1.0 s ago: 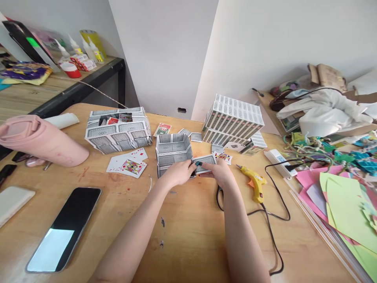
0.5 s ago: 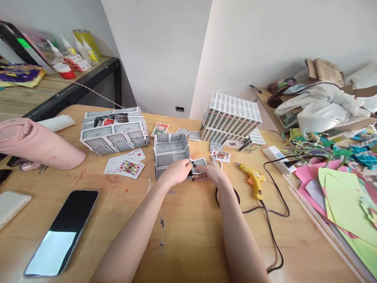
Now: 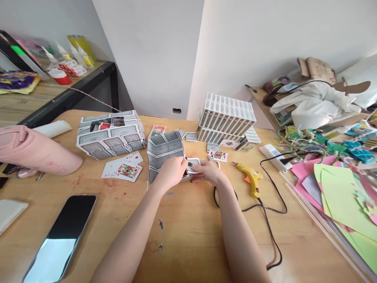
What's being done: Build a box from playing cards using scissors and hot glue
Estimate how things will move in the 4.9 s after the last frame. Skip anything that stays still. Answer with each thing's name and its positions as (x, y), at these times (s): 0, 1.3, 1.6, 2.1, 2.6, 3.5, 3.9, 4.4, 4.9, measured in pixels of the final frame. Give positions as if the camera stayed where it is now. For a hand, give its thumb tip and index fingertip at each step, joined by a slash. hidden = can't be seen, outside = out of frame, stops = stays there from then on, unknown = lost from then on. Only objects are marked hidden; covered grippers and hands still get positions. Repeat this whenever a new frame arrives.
half-built playing-card box: (167, 154) (194, 138) (211, 140) (219, 143) (229, 141) (232, 143) (231, 145) (232, 144) (235, 143)
left hand: (185, 161)/(183, 171) (169, 137)/(175, 147) (186, 142)/(190, 149) (194, 163)/(196, 147) (199, 156)/(202, 141) (200, 154)/(201, 143) (201, 157)/(204, 152) (198, 152)/(199, 147) (202, 153)/(203, 146)
right hand: (190, 167)/(189, 167) (207, 151)/(200, 147) (222, 147)/(215, 142) (229, 148)/(225, 137) (238, 146)/(236, 135) (244, 147)/(244, 138) (241, 148)/(241, 140) (243, 146)/(243, 139) (246, 146)/(243, 135)

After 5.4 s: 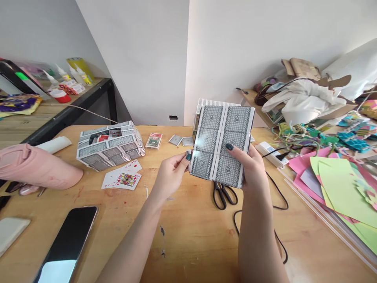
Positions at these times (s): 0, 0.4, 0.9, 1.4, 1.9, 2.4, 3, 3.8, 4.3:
half-built playing-card box: (221, 145) (218, 146) (224, 143) (224, 144) (222, 145) (225, 143) (226, 143) (215, 150) (183, 143)
left hand: (194, 156)/(199, 156) (193, 159)/(197, 165) (194, 158)/(197, 151) (196, 159)/(198, 151) (189, 159)/(192, 154) (190, 161)/(194, 153) (190, 160)/(191, 155) (199, 188)/(205, 171) (198, 169)/(195, 163)
right hand: (230, 146)/(230, 139) (226, 148)/(230, 140) (228, 146)/(235, 140) (229, 145)/(234, 141) (227, 147)/(232, 141) (230, 146)/(234, 139) (236, 146)/(235, 135) (232, 151)/(221, 139) (195, 176)/(189, 153)

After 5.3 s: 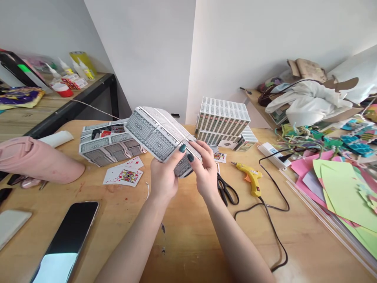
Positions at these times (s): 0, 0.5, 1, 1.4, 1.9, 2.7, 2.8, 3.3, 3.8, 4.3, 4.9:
half-built playing-card box: (162, 138) (168, 140) (165, 138) (178, 165) (179, 165) (183, 154) stops
left hand: (185, 148)/(182, 143) (183, 149)/(178, 138) (185, 148)/(183, 144) (189, 161)/(188, 159) (191, 165)/(190, 173) (188, 172)/(184, 179) (188, 172)/(185, 178) (190, 170)/(186, 179) (186, 171)/(183, 179) (187, 175)/(181, 180) (186, 176)/(180, 179)

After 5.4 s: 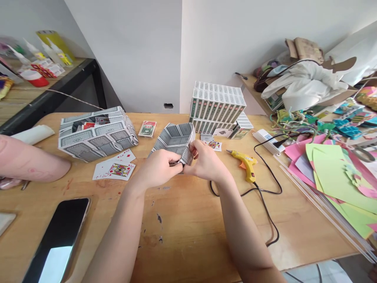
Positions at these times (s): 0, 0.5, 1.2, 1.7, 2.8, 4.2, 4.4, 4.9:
left hand: (178, 167)/(171, 169) (181, 167)/(175, 171) (183, 170)/(178, 175) (181, 171)/(174, 174) (177, 165)/(169, 170) (177, 177)/(168, 179) stops
right hand: (184, 167)/(193, 156) (189, 166)/(196, 157) (191, 165)/(202, 157) (190, 165)/(200, 158) (187, 164)/(194, 160) (188, 171)/(198, 164) stops

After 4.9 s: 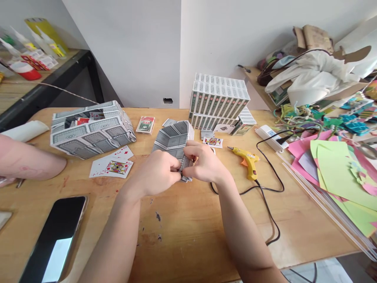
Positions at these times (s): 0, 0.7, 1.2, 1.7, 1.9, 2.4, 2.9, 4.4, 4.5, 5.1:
half-built playing-card box: (174, 145) (168, 141) (168, 143) (164, 142) (165, 142) (164, 143) (168, 137) (197, 138) (197, 139) (205, 143)
left hand: (175, 176)/(167, 180) (165, 152)/(172, 151) unknown
right hand: (188, 169)/(197, 163) (177, 156)/(179, 148) (178, 157)/(181, 153) (174, 154)/(176, 144) (176, 153)/(178, 144) (176, 150)/(177, 145) (172, 155)/(171, 149) (208, 132)/(200, 132) (208, 133)/(200, 134) (213, 134)/(207, 134)

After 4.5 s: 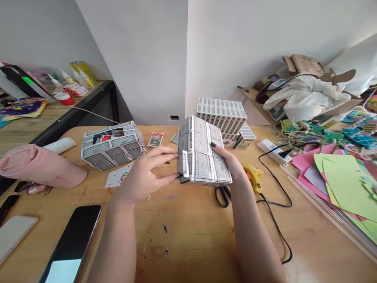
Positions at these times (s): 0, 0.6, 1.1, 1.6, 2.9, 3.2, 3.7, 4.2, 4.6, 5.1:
half-built playing-card box: (202, 152) (208, 155) (210, 153) (210, 154) (207, 155) (201, 156) (186, 164) (187, 166) (189, 166) (190, 165)
left hand: (179, 173)/(182, 158) (183, 180)/(186, 174) (184, 179)/(188, 165) (185, 183)/(189, 161) (181, 178)/(186, 159) (175, 179)/(185, 160) (163, 183)/(166, 173) (166, 178)/(170, 177) (171, 180)/(174, 174) (174, 184)/(173, 170)
right hand: (211, 146)/(204, 147) (216, 148)/(210, 148) (217, 148)/(211, 147) (216, 149)/(212, 147) (212, 148)/(210, 148) (207, 149)/(206, 148) (190, 157)/(191, 156) unknown

